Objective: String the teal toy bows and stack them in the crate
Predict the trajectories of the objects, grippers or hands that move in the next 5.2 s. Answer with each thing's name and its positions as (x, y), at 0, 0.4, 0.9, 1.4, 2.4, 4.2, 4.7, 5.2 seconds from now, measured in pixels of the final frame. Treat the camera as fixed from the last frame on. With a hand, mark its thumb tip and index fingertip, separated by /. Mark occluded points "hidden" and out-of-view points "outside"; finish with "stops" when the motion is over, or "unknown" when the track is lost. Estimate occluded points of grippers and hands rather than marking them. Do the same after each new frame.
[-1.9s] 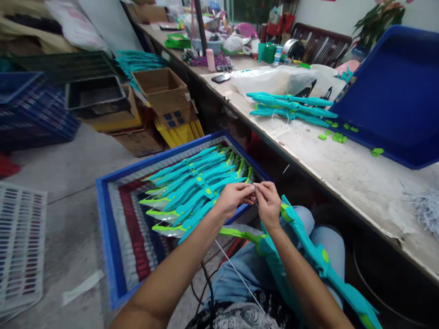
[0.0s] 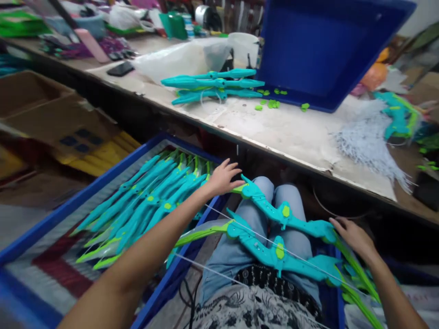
teal toy bow with green limbs: (285, 214) (285, 220) (306, 190) (284, 149) (236, 123) (101, 313) hidden hidden
teal toy bow with green limbs: (279, 254) (279, 254) (279, 254) (279, 254) (279, 254) (279, 254) (280, 261) (289, 211)
left hand: (240, 183)/(240, 175) (255, 201)/(252, 194) (263, 176)/(258, 165) (200, 113)/(185, 107) unknown
right hand: (327, 217)/(330, 218) (317, 218)/(314, 223) (348, 190)/(353, 198) (348, 136)/(344, 153) (300, 126)/(297, 147) (274, 227)/(274, 223) (309, 269)/(311, 259) (315, 219)/(327, 217)

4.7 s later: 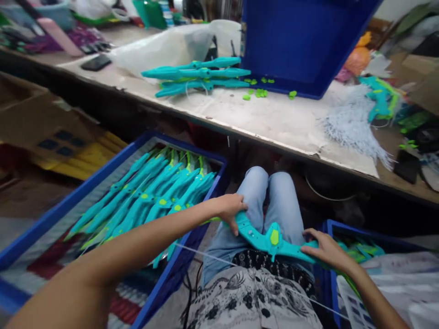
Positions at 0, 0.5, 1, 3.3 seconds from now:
teal toy bow with green limbs: (274, 240) (280, 193) (292, 169) (235, 130)
left hand: (237, 234)/(244, 211) (236, 189)/(240, 181) (239, 167)/(242, 158) unknown
right hand: (302, 244)/(303, 237) (305, 199)/(316, 196) (331, 185)/(339, 175) (308, 161)/(307, 142)

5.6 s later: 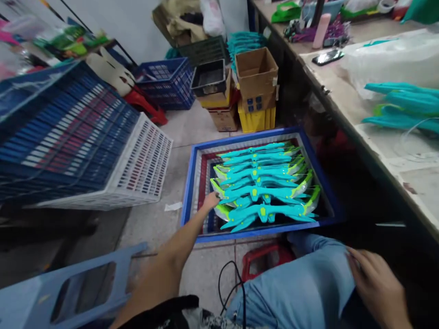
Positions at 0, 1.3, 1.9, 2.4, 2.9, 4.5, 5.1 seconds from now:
bunch of folded teal toy bows: (408, 107) (408, 107) (408, 107) (414, 133) (410, 132) (199, 197) hidden
left hand: (221, 192)/(219, 192) (199, 209)/(201, 206) (377, 115)/(372, 117) (411, 108)/(404, 92) (418, 113)/(408, 104) (190, 192)/(191, 195) (261, 233)/(262, 234)

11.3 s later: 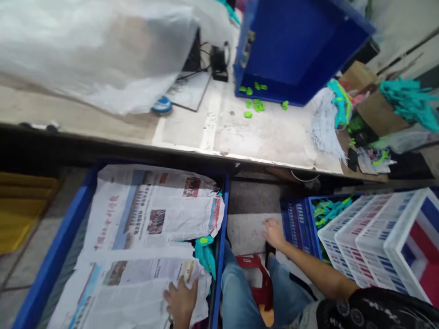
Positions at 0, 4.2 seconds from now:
white crate with striped lining: (388, 242) outside
right hand: (262, 233)/(261, 225) (430, 296)/(430, 302)

